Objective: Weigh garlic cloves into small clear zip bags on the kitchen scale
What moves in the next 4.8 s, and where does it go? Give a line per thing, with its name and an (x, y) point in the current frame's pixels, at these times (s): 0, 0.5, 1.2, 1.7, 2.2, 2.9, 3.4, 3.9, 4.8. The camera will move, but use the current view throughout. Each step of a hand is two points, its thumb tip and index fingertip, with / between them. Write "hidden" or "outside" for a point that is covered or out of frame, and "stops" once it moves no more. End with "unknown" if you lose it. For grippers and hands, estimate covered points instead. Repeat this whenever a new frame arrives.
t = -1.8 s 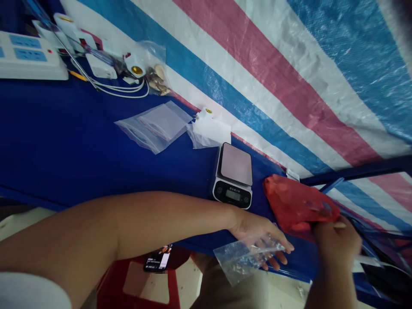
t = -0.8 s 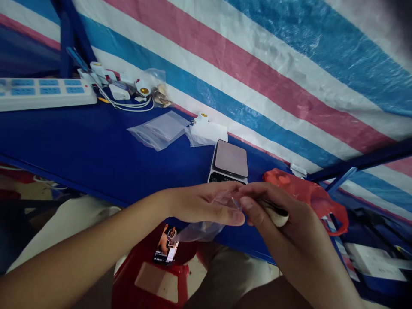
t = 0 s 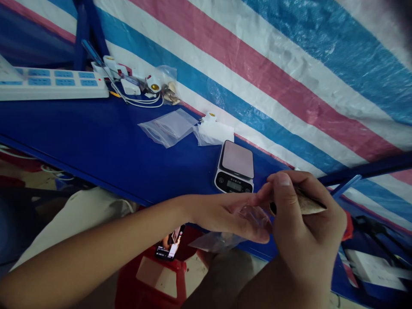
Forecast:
clear zip bag: (230, 232) (232, 234) (231, 229) (223, 226) (259, 171) (245, 167) stops
handful of garlic cloves: (299, 204) (289, 200) (301, 204) (214, 235) (231, 180) (242, 157) stops
single pale garlic clove: hidden hidden hidden hidden hidden (289, 193) (271, 192) (262, 197) (262, 197)
left hand: (269, 245)/(270, 232) (274, 254)/(273, 234) (270, 239)/(267, 222) (260, 213)/(262, 209) (300, 187)/(308, 165) (275, 253)/(258, 244) (278, 241)/(261, 234) (280, 262)/(260, 248) (241, 179)/(238, 179)
right hand: (279, 176)/(269, 185) (268, 174)/(258, 189) (279, 175)/(265, 185) (252, 178)/(250, 187) (317, 172)/(306, 179) (278, 186)/(278, 185) (274, 188)/(273, 184) (283, 183)/(277, 183) (273, 182)/(281, 178)

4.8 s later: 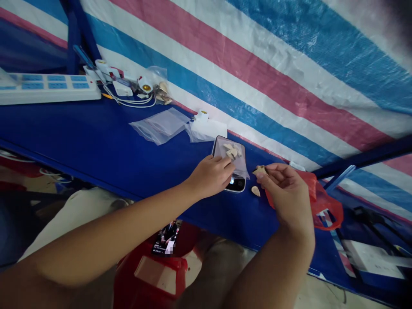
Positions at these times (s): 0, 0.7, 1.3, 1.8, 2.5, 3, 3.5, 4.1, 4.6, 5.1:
clear zip bag: (233, 159) (230, 166) (212, 197) (201, 191) (232, 176) (244, 161) stops
handful of garlic cloves: (231, 152) (221, 164) (185, 203) (178, 194) (205, 188) (232, 157) stops
single pale garlic clove: (256, 191) (256, 191) (256, 191) (256, 191) (256, 191) (256, 191) (256, 191) (259, 193) (273, 185) (286, 185)
left hand: (230, 171)/(228, 172) (235, 163)/(235, 163) (232, 168)/(243, 174) (227, 166)/(234, 172) (225, 190)/(234, 175) (204, 142)/(201, 136) (208, 156)/(202, 158) (207, 156)/(187, 166) (205, 165)/(194, 174) (207, 169)/(198, 178)
right hand: (258, 172)/(267, 168) (243, 169)/(240, 165) (237, 204)/(229, 189) (221, 193)/(213, 191) (256, 165)/(249, 173) (257, 166)/(259, 167) (273, 183)/(272, 184) (257, 191)/(259, 189) (272, 182)/(278, 180) (283, 183)/(293, 179)

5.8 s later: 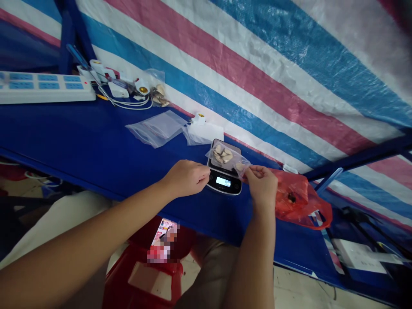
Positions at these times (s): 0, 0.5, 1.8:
right hand: (245, 168)/(249, 168) (265, 177)/(265, 180) (265, 175)/(263, 179)

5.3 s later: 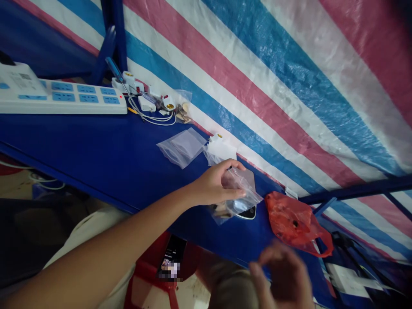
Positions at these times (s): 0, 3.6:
clear zip bag: (234, 194) (184, 110)
handful of garlic cloves: (222, 210) (184, 117)
left hand: (245, 194)/(243, 174) (249, 213)/(247, 213)

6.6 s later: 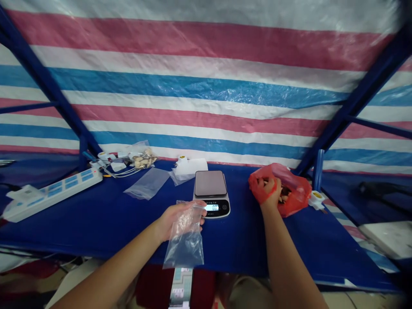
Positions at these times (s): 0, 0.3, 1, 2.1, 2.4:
clear zip bag: (185, 236) (185, 236) (176, 223) (177, 199) (171, 195)
handful of garlic cloves: hidden (274, 181) (223, 175) (195, 186) (214, 176)
left hand: (192, 204)/(205, 206) (192, 204)/(205, 206) (182, 198)/(193, 192) (186, 204)/(183, 182) (182, 198)/(178, 179)

